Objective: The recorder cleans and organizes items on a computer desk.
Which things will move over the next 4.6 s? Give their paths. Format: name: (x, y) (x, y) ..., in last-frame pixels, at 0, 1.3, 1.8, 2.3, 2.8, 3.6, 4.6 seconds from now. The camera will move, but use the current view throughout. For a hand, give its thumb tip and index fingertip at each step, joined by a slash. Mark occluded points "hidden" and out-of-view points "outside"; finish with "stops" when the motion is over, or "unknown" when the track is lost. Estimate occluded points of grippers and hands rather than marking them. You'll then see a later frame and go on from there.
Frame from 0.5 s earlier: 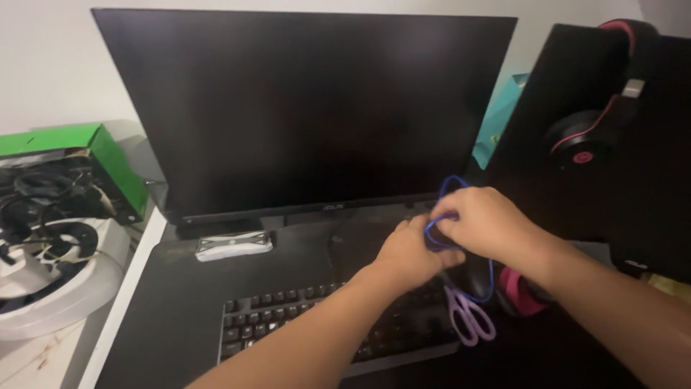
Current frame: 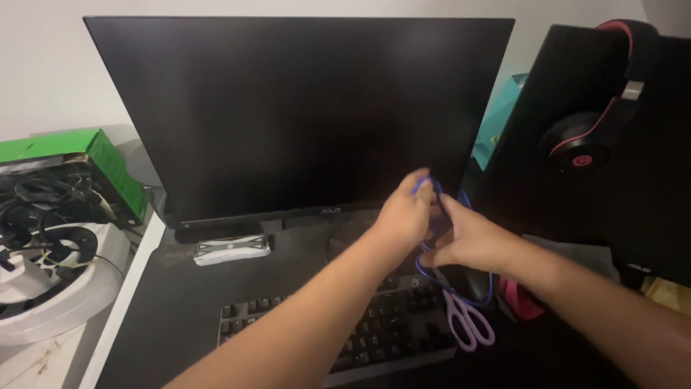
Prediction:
blue USB cable: (437, 221) (369, 95) (394, 192) (433, 200) (481, 75) (622, 111) (582, 86)
left hand: (430, 184)/(432, 175) outside/(320, 1) (392, 100)/(384, 134) (426, 106)/(398, 113) (440, 59)/(463, 93) (501, 114)/(506, 113) (545, 63)/(551, 75)
right hand: (425, 260)/(424, 204) (378, 152)/(364, 161) (410, 116)/(373, 143) (369, 132)/(375, 181) (434, 30)/(448, 67) outside/(641, 9) (544, 27)/(545, 70)

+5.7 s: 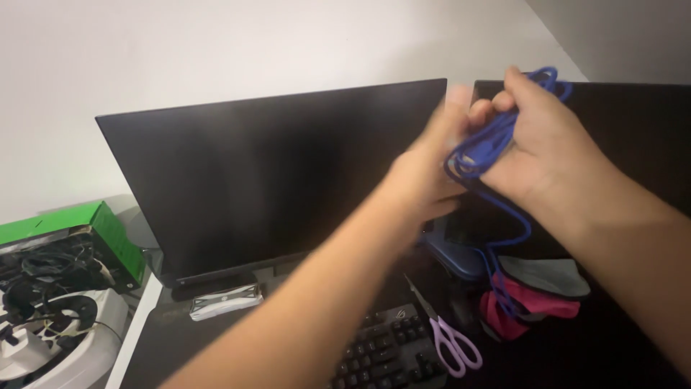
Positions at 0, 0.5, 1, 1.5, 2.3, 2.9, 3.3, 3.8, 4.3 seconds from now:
blue USB cable: (494, 140) (499, 192) (526, 230) (513, 233) (537, 211) (525, 166) (489, 210) (489, 227) (506, 194)
left hand: (466, 109)/(467, 150) (470, 139)/(500, 186) (490, 132)/(517, 180) (489, 202)/(529, 234) (473, 166)/(500, 184) (481, 176)/(513, 180) (470, 215)/(486, 225) (449, 92)/(470, 147) (453, 155)/(457, 163)
right hand: (517, 68)/(508, 101) (466, 122)/(488, 160) (482, 210)/(484, 196) (476, 206)/(491, 213) (485, 171)/(494, 199) (510, 129)/(505, 133) (483, 141)/(475, 155) (446, 196)/(452, 203) (483, 148)/(468, 151)

